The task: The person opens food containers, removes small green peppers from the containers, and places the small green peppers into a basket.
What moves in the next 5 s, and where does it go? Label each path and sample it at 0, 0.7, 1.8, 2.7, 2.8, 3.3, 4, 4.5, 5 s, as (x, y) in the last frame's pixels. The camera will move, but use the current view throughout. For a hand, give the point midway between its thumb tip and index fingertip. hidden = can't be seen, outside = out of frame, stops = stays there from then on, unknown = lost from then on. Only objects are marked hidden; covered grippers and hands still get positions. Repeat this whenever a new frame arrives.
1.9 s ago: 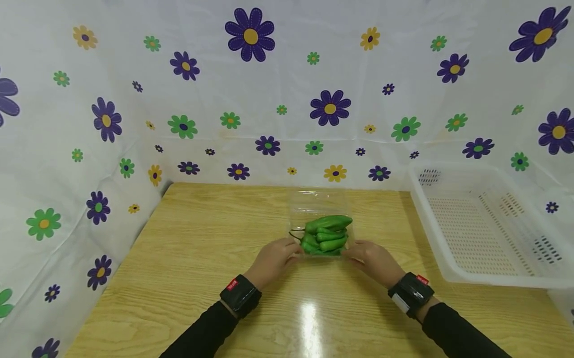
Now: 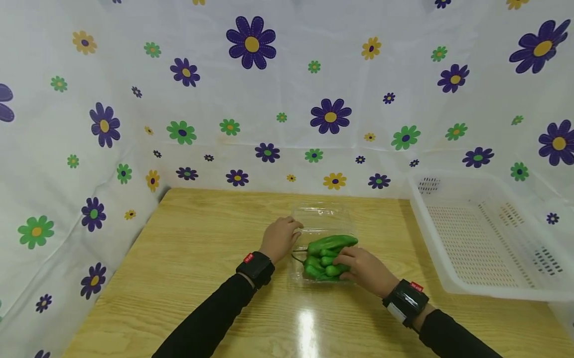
small green pepper: (335, 271) (335, 271) (342, 248) (434, 196) (446, 199) (459, 210) (449, 232) (447, 235) (447, 237)
right hand: (325, 266) (324, 267) (331, 245) (412, 196) (422, 199) (438, 211) (431, 233) (428, 236) (428, 238)

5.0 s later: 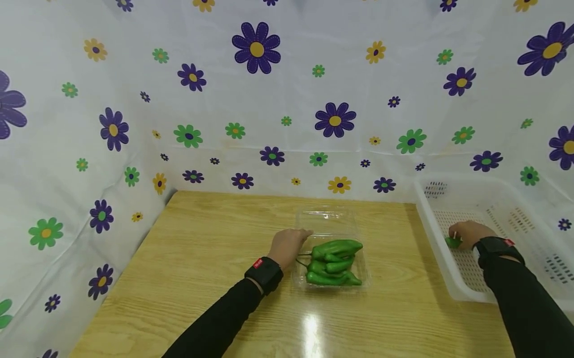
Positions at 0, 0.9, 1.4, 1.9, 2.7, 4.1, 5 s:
small green pepper: (339, 266) (339, 266) (339, 266) (339, 266) (339, 267) (430, 202) (456, 213)
right hand: (435, 243) (416, 214) (352, 231) (329, 259) (327, 264) (409, 208) (435, 215)

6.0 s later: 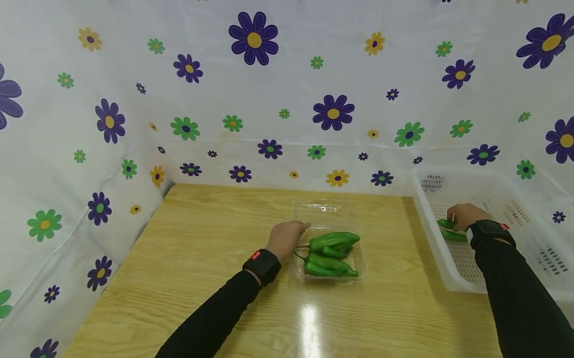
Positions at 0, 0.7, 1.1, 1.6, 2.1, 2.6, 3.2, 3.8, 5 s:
right hand: (431, 225) (430, 226) (431, 228) (431, 227) (429, 211) (370, 200) (319, 246) (318, 249) (313, 249)

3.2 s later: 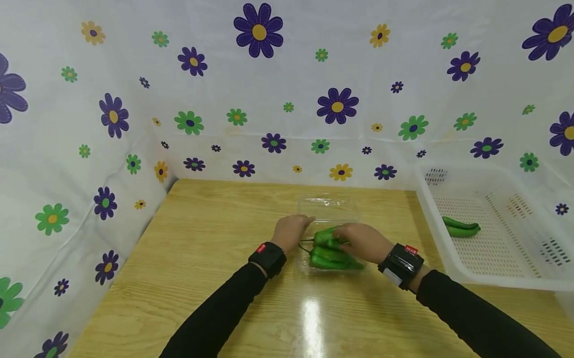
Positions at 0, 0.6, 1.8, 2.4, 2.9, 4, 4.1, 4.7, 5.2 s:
small green pepper: (336, 245) (336, 244) (334, 245) (332, 246) (332, 243) (391, 198) (412, 190) (458, 188) (449, 204)
right hand: (324, 240) (323, 242) (318, 242) (318, 243) (317, 240) (372, 197) (389, 190) (435, 190) (428, 205)

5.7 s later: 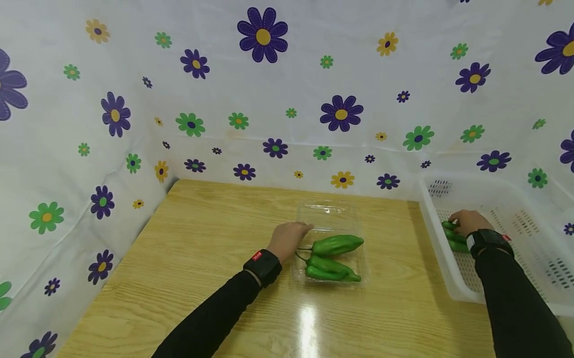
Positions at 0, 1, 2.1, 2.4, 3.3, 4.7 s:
small green pepper: (452, 226) (453, 227) (462, 233) stops
right hand: (432, 225) (435, 225) (415, 199) (379, 205) (313, 266) (311, 269)

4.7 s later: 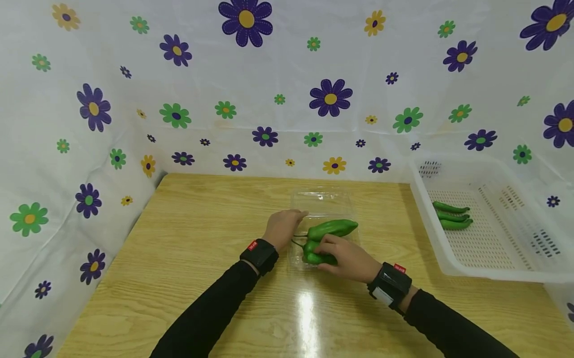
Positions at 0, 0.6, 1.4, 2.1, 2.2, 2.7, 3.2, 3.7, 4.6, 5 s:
small green pepper: (320, 249) (321, 250) (334, 242) (443, 181) (452, 178) (446, 182) (435, 194) (433, 202) (438, 203) (441, 203)
right hand: (305, 256) (307, 257) (319, 241) (417, 182) (427, 179) (424, 185) (415, 195) (412, 200) (410, 200) (417, 193)

